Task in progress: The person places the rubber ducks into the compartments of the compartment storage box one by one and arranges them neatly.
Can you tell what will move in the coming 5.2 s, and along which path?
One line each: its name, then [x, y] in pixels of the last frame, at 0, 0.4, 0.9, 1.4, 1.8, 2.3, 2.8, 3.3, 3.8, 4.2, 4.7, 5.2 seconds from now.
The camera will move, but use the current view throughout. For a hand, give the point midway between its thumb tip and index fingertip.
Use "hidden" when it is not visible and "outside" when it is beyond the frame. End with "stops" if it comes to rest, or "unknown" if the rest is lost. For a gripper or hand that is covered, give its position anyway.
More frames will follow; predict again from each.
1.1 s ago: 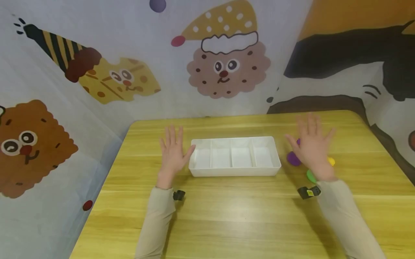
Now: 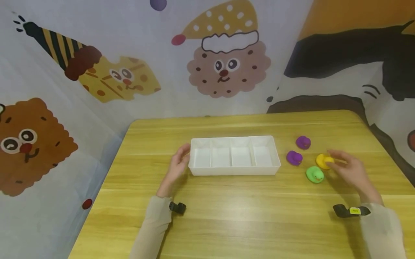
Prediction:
yellow rubber duck: [324, 161] [324, 162] [324, 161] [324, 155] [316, 151] [307, 147] [295, 143] [279, 136] [262, 134] [251, 135] [235, 137] [223, 138]
right hand: [330, 157] [330, 160] [329, 160] [330, 154] [323, 150] [314, 147] [301, 142] [286, 135] [267, 133] [254, 134] [238, 135] [225, 137]

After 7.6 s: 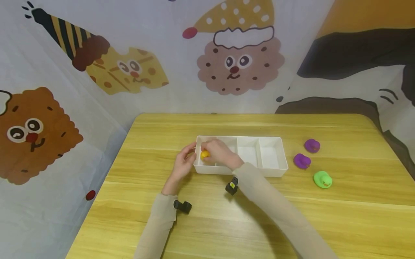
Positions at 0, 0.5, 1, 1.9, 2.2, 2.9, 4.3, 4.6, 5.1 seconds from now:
right hand: [204, 156] [206, 156] [202, 153] [220, 141] [231, 137] [260, 132] [308, 141] [314, 146] [321, 155]

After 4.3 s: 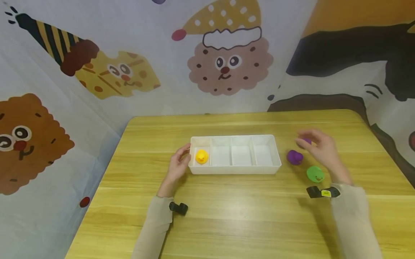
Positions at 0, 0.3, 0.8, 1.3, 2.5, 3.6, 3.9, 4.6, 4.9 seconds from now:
green rubber duck: [316, 174] [316, 174] [316, 174] [316, 174] [315, 175] [316, 166] [316, 161] [306, 144] [294, 139]
right hand: [299, 137] [305, 142] [313, 150] [316, 160] [317, 174] [319, 166] [319, 159] [309, 143] [297, 138]

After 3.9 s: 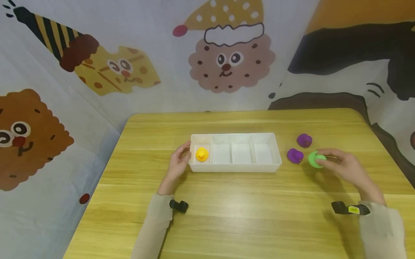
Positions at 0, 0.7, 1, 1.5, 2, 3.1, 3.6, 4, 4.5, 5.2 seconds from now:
green rubber duck: [316, 160] [307, 143] [296, 138] [278, 132] [260, 132] [223, 147] [220, 152] [221, 158] stops
right hand: [319, 158] [310, 142] [298, 137] [280, 132] [262, 132] [222, 148] [216, 155] [221, 157] stops

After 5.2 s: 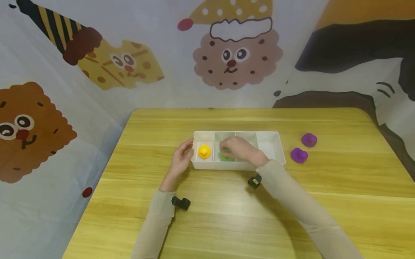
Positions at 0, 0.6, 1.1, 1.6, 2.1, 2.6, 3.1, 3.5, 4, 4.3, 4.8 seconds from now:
right hand: [223, 156] [221, 149] [233, 139] [256, 133] [276, 133] [294, 140] [302, 148] [303, 152] stops

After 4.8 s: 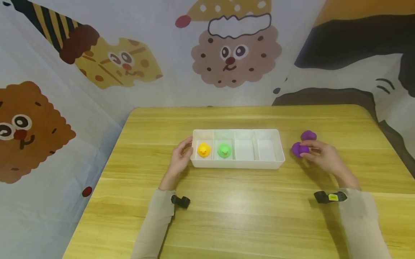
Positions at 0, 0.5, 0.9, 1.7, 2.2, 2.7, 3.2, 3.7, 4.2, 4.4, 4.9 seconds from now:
purple rubber duck: [300, 150] [299, 145] [293, 142] [257, 138] [244, 143] [243, 149] stops
right hand: [304, 150] [302, 146] [295, 143] [259, 140] [245, 145] [243, 151] [242, 152] [240, 151] [242, 152] [242, 143] [263, 129]

